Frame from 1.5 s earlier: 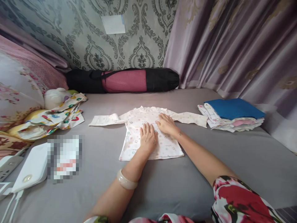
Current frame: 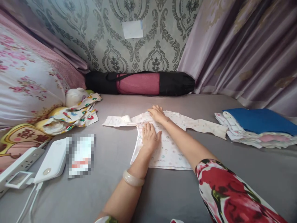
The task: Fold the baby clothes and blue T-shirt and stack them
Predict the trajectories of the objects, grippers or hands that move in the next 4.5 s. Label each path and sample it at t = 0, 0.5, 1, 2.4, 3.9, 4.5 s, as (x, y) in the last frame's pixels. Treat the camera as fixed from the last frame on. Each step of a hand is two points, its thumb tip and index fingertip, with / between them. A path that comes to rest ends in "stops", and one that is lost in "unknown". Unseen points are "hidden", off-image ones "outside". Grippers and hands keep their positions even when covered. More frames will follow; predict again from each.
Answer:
left hand: (159, 131)/(151, 124) (158, 130)/(146, 123) (158, 129)/(147, 123) (164, 134)/(156, 125) (182, 133)/(179, 125) (183, 126)/(180, 120)
right hand: (150, 112)/(147, 112) (144, 111)/(142, 112) (153, 112)/(150, 111) (168, 129)/(168, 121) (218, 130)/(216, 124) (218, 129)/(216, 127)

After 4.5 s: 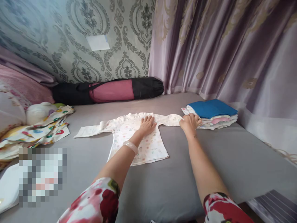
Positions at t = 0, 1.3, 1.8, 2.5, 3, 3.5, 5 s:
right hand: (183, 120)/(182, 119) (151, 108)/(150, 108) (140, 109)/(139, 111) (140, 111)/(136, 115) (128, 125)/(126, 120) (138, 120)/(144, 115) (149, 112)/(148, 114)

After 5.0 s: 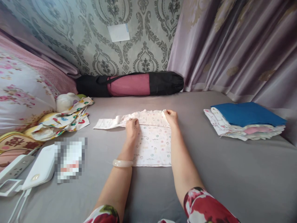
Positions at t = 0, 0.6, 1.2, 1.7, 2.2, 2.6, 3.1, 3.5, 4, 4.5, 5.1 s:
left hand: (136, 121)/(139, 121) (135, 121)/(138, 121) (143, 123)/(145, 119) (145, 124)/(143, 119) (145, 123)/(143, 119) (145, 124)/(144, 121) (116, 118)/(118, 117) (111, 120)/(113, 119) (104, 124)/(101, 123) (106, 126)/(104, 123) (99, 112)/(97, 109)
right hand: (165, 111)/(164, 112) (172, 113)/(170, 113) (147, 119)/(148, 114) (158, 116)/(164, 112) (158, 116)/(163, 111) (152, 116)/(157, 111) (138, 117)/(142, 112) (138, 116)/(142, 111) (130, 120)/(133, 114) unknown

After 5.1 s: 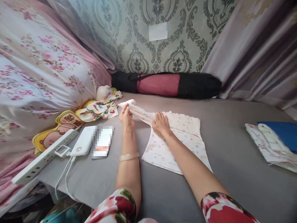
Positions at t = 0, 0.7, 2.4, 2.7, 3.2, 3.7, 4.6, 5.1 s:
left hand: (129, 107)/(128, 103) (164, 107)/(165, 101) (164, 121)/(163, 116) (170, 122)/(171, 116) (172, 124)/(170, 119) (170, 121)/(166, 115) (169, 121)/(163, 116) (167, 119)/(162, 114)
right hand: (154, 120)/(156, 114) (182, 113)/(171, 113) (192, 125)/(193, 118) (190, 121)/(188, 115) (175, 125)/(176, 119) (179, 123)/(181, 118) (181, 124)/(184, 119) (189, 123)/(193, 119)

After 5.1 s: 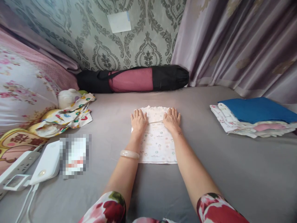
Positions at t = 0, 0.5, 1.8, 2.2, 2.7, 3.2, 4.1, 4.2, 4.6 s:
left hand: (145, 114)/(140, 110) (143, 113)/(139, 110) (156, 129)/(155, 120) (152, 137)/(151, 126) (134, 150)/(134, 138) (131, 158)/(130, 146) (129, 152)/(131, 151) (128, 154)/(131, 151) (129, 141)/(130, 140)
right hand: (166, 113)/(169, 109) (168, 113)/(171, 109) (158, 127)/(156, 119) (162, 137)/(160, 126) (183, 149)/(177, 142) (187, 162)/(182, 151) (194, 153)/(187, 150) (196, 154)/(188, 150) (192, 143)/(187, 141)

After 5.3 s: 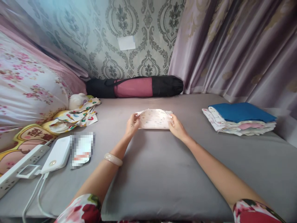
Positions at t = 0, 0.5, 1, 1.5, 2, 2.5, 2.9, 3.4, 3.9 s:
left hand: (139, 120)/(138, 114) (141, 121)/(142, 113) (146, 120)/(141, 114) (149, 118)/(142, 117) (152, 118)/(151, 114) (150, 118)/(146, 113) (146, 117)/(140, 113) (142, 117)/(136, 113) (143, 117)/(139, 113)
right hand: (169, 121)/(169, 114) (165, 122)/(166, 115) (166, 121)/(168, 113) (164, 118)/(167, 115) (154, 119)/(153, 114) (157, 117)/(159, 112) (162, 116)/(165, 112) (165, 116)/(171, 112) (163, 116)/(167, 112)

